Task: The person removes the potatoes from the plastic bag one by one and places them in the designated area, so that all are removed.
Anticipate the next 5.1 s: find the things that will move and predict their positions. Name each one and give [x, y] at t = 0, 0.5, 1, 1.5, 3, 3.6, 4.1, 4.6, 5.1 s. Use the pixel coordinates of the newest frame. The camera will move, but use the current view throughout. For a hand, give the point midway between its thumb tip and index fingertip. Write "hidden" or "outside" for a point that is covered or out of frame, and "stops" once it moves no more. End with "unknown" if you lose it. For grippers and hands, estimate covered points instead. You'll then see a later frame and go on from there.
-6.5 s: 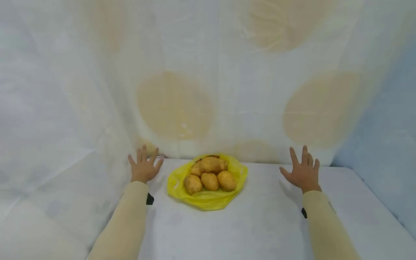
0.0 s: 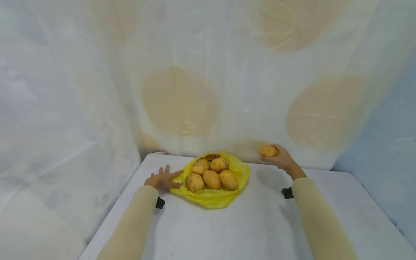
oblong yellow potato: [268, 151] [273, 156] [269, 163] [265, 167] [260, 171] stops
right hand: [265, 152] [271, 157] [266, 164] [263, 167] [262, 173] [261, 172] [261, 172] [262, 171] [279, 163]

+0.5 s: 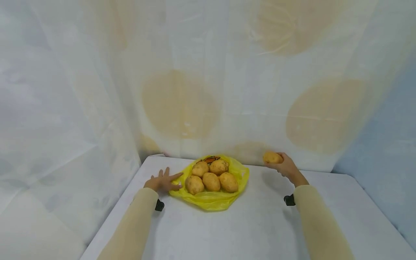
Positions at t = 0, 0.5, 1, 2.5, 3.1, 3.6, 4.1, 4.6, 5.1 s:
oblong yellow potato: [272, 158] [269, 165] [265, 169] [260, 173] stops
right hand: [270, 159] [266, 166] [263, 169] [262, 175] [261, 174] [261, 174] [261, 173] [279, 165] [289, 162]

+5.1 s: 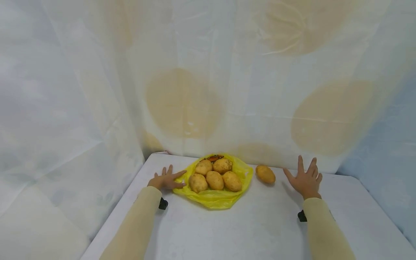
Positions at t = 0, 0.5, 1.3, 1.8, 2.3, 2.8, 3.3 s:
right hand: [293, 163] [287, 168] [286, 164] [284, 161] [270, 157] [258, 155] [247, 157]

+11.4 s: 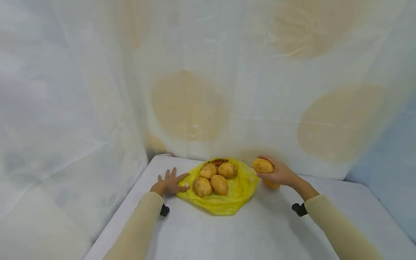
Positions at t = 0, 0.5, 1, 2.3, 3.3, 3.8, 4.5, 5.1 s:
oval yellow potato: [263, 166] [276, 166] [286, 167] [293, 173] [288, 177] [287, 179] [286, 181] [286, 183]
right hand: [258, 165] [272, 166] [281, 166] [289, 173] [286, 177] [284, 179] [284, 181] [292, 173]

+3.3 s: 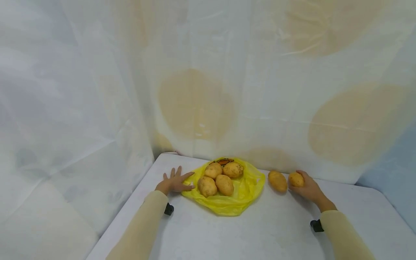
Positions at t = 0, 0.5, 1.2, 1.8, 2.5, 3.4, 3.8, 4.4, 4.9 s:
right hand: [294, 179] [292, 181] [291, 183] [300, 175] [315, 175] [297, 171] [285, 170] [265, 166] [249, 166]

